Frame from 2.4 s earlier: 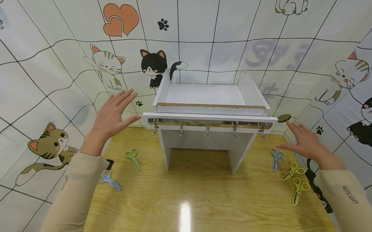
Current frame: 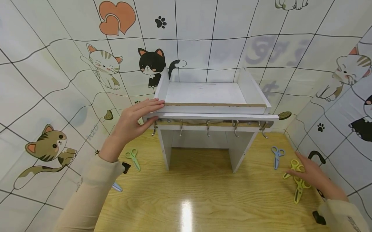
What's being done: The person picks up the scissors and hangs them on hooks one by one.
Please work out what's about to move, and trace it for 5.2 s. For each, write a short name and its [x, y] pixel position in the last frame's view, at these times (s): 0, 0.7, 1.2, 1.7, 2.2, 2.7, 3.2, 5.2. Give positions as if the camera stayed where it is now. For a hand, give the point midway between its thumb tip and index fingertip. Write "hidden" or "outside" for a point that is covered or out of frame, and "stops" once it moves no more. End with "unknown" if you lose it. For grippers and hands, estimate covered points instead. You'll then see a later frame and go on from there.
yellow scissors: [300, 188] [300, 188] [300, 188] [300, 188] [300, 187] [300, 188] [300, 188] [295, 173]
right hand: [294, 161] [306, 174] [308, 184] [303, 191] [302, 192] [304, 194] [304, 193] [298, 175]

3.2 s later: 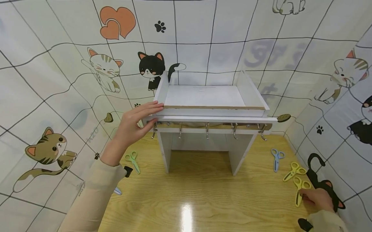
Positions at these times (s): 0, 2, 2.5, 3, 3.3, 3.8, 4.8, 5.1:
yellow scissors: [300, 190] [294, 176] [289, 162] [285, 153] [283, 151] [276, 150] [262, 150] [261, 150]
right hand: [304, 196] [298, 177] [292, 166] [289, 159] [287, 157] [281, 157] [269, 155] [268, 154]

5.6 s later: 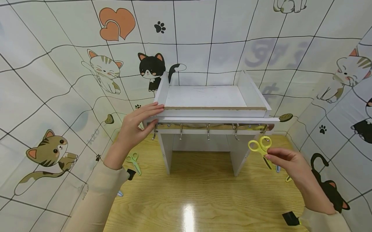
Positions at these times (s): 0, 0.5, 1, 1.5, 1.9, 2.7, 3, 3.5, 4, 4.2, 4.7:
yellow scissors: [262, 150] [257, 145] stops
yellow scissors: [288, 179] [288, 179] [288, 179] [288, 179] [288, 179] [288, 179] [288, 179] [288, 179] [296, 168] [294, 167] [292, 168]
right hand: [269, 155] [271, 153] [279, 156] [288, 158] [293, 160] [307, 166] [306, 170] [302, 173] [298, 177] stops

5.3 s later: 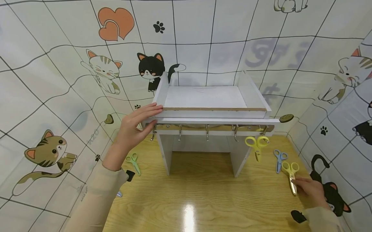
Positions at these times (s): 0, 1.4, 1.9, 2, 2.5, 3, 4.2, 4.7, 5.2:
yellow scissors: [292, 175] [297, 147] [293, 142] [291, 142] [275, 143] [246, 149] [233, 150] [231, 147] [231, 147]
right hand: [294, 180] [301, 152] [297, 149] [296, 149] [280, 152] [251, 157] [242, 158] [248, 163] [263, 163]

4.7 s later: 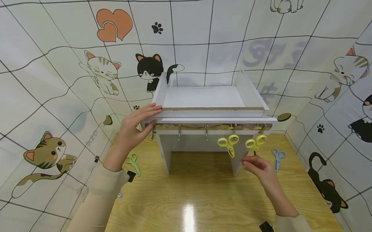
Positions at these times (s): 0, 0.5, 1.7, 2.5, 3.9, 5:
right hand: [247, 161] [261, 161] [292, 153] [292, 161] [282, 168] [283, 163]

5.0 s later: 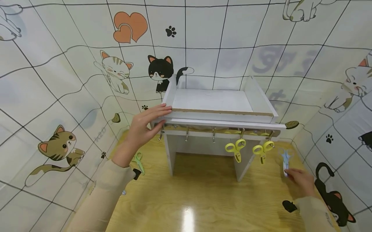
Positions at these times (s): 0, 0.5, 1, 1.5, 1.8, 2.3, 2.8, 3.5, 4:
light blue scissors: [286, 163] [290, 147] [301, 133] [296, 129] [273, 131] [241, 145] [213, 153] [209, 146] [209, 146]
right hand: [289, 170] [292, 155] [303, 148] [298, 147] [280, 150] [251, 163] [226, 168] [238, 153] [272, 117]

